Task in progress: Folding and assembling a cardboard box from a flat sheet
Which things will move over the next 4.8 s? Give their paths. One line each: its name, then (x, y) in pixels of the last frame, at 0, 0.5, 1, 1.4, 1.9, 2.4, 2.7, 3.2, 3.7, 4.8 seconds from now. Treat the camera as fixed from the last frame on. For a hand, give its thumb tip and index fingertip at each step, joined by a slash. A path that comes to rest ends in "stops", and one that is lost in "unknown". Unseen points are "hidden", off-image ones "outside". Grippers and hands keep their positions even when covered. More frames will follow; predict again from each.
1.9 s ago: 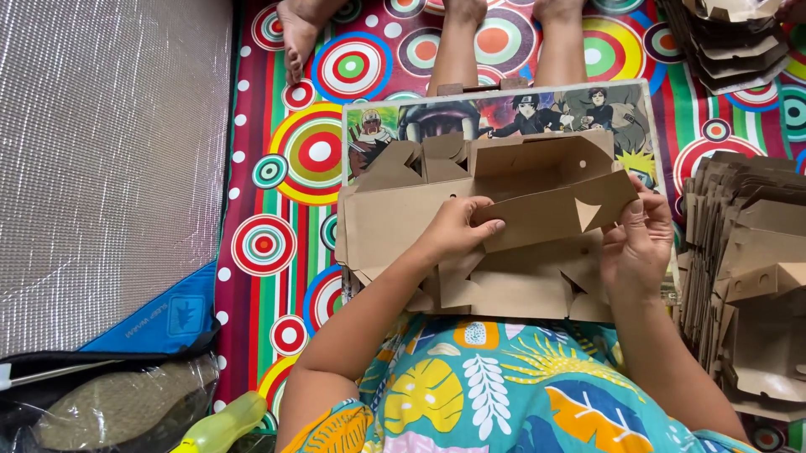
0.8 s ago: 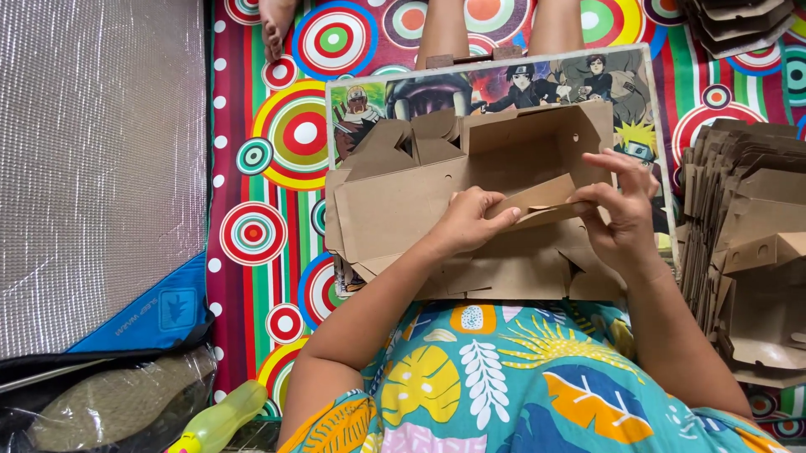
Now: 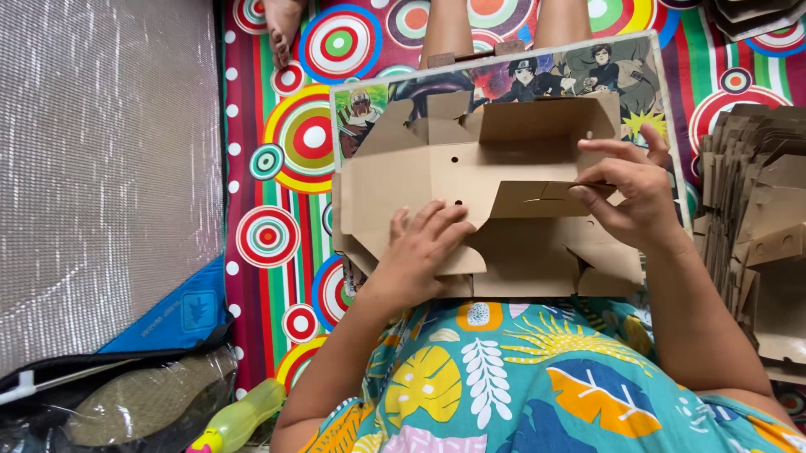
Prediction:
brown cardboard box blank: (485, 176) (495, 161) (488, 163) (486, 210) (488, 218) (489, 205) (497, 175) (503, 180) (507, 185) (494, 188)
left hand: (447, 280)/(473, 230) (478, 197)/(481, 204) (534, 245)/(498, 228) (386, 170)/(425, 198) (429, 181)/(431, 208) (373, 161)/(429, 160) (522, 251)/(441, 172) (504, 261)/(418, 171) (504, 263)/(431, 167) (450, 194)/(409, 145)
right hand: (573, 186)/(580, 194) (531, 208)/(535, 208) (575, 197)/(569, 190) (645, 216)/(601, 181) (545, 240)/(539, 205) (555, 213)/(557, 210) (530, 221)/(540, 214) (528, 211)/(531, 213) (567, 258)/(549, 200) (592, 204)/(591, 211)

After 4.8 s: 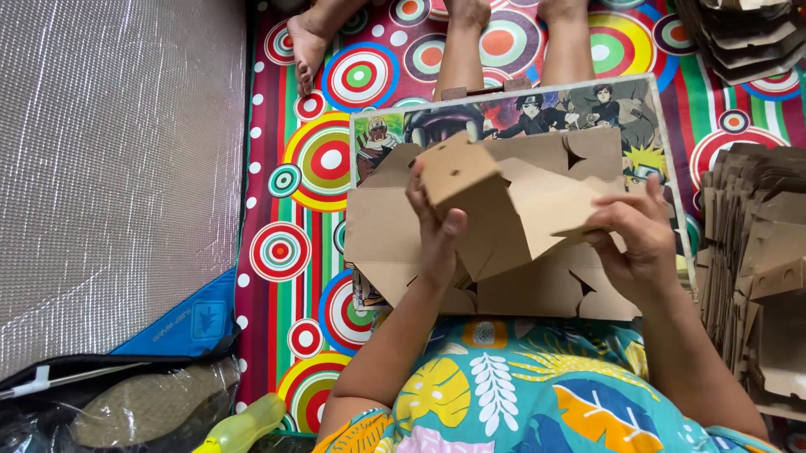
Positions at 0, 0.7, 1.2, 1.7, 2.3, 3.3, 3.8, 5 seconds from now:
brown cardboard box blank: (497, 208) (550, 235) (534, 246) (540, 243) (533, 244) (527, 248) (533, 250) (555, 322)
left hand: (456, 210)/(420, 165) (542, 313)/(501, 207) (556, 312)/(495, 216) (547, 311)/(510, 243) (544, 310)/(505, 246) (533, 308)/(492, 221) (524, 293)/(498, 213) (538, 275)/(550, 224)
right hand: (590, 226)/(589, 233) (666, 261)/(632, 187) (565, 251)/(557, 222) (600, 211)/(565, 222) (574, 268)/(544, 243) (596, 278)/(552, 225) (601, 270)/(549, 220) (617, 341)/(570, 242)

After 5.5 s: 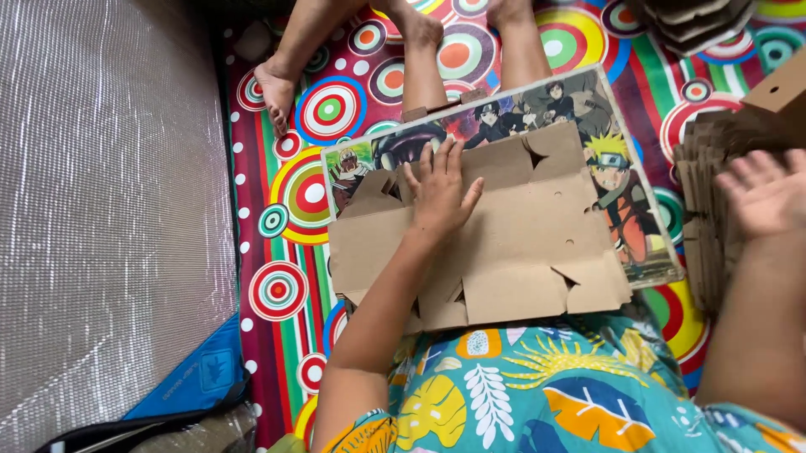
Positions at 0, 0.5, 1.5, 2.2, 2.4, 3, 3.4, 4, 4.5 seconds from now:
brown cardboard box blank: (479, 233) (480, 236) (469, 249) (474, 253) (473, 257) (467, 252) (465, 254) (458, 231) (469, 220)
left hand: (483, 181)/(462, 144) (476, 175)/(470, 154) (475, 189)/(481, 197) (481, 204)/(473, 204) (487, 200)/(482, 202) (492, 189)/(494, 179) (485, 350)/(500, 267) (476, 273)/(487, 265) (486, 237)/(497, 234)
right hand: (745, 159)/(742, 148) (559, 192)/(582, 147) (575, 162)/(565, 155) (589, 155)/(591, 143) (567, 184)/(552, 182) (515, 221)/(495, 174) (539, 217)/(524, 159) (567, 234)/(566, 232) (537, 214)/(542, 213)

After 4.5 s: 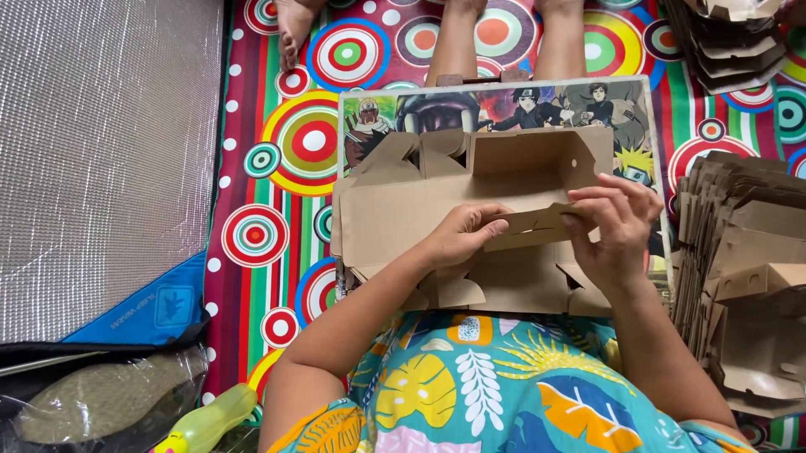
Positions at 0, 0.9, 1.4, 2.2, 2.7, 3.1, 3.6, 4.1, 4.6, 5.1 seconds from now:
brown cardboard box blank: (497, 201) (481, 191) (481, 181) (504, 155) (507, 191) (504, 199) (499, 195) (506, 196) (512, 200) (510, 226)
left hand: (506, 224)/(517, 223) (458, 213)/(459, 224) (535, 251)/(532, 245) (405, 205)/(425, 162) (407, 181)/(467, 177) (422, 184)/(471, 184) (499, 256)/(412, 164) (495, 237)/(437, 171) (472, 218)/(433, 170) (481, 211)/(458, 166)
right hand: (569, 210)/(575, 210) (534, 223)/(534, 218) (529, 234)/(532, 236) (573, 298)/(564, 234) (558, 312)/(543, 235) (554, 233)/(562, 230) (528, 232)/(546, 212) (537, 231)/(542, 194) (570, 315)/(608, 257) (550, 231)/(574, 243)

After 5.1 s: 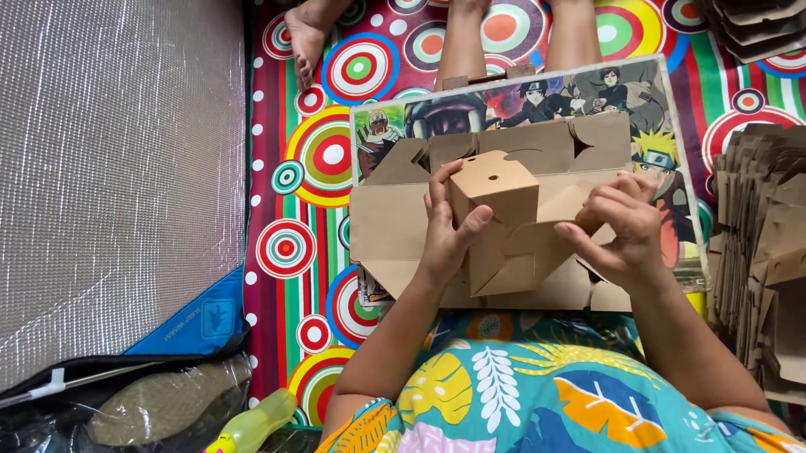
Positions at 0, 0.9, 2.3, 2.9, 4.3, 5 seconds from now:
brown cardboard box blank: (516, 220) (523, 226) (534, 231) (505, 203) (530, 283) (556, 277)
left hand: (483, 208)/(461, 166) (531, 305)/(500, 217) (533, 297)/(505, 227) (450, 181)/(484, 179) (512, 234)/(538, 257) (501, 251)/(509, 224)
right hand: (559, 223)/(585, 233) (571, 230)/(561, 183) (589, 220)/(557, 221) (565, 284)/(550, 192) (556, 299)/(578, 246) (593, 258)/(582, 221)

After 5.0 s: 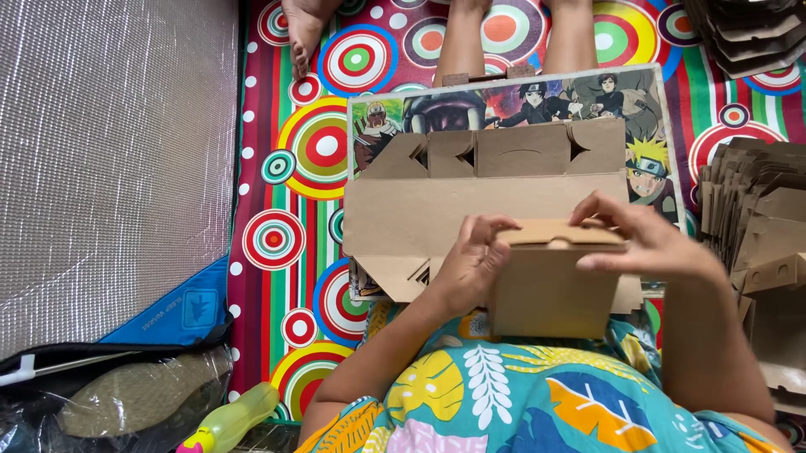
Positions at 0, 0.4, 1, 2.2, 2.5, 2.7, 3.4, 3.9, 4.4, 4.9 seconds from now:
brown cardboard box blank: (479, 201) (479, 201) (504, 217) (500, 232) (493, 227) (500, 226) (500, 212) (510, 192) (501, 179) (506, 163)
left hand: (505, 248)/(511, 222) (474, 203)/(466, 170) (508, 171)/(497, 133) (521, 185)/(533, 177) (516, 163)/(535, 154) (515, 159)/(535, 147) (500, 277)/(527, 250) (523, 216)/(533, 212) (430, 241)/(458, 223) (479, 192)/(490, 209)

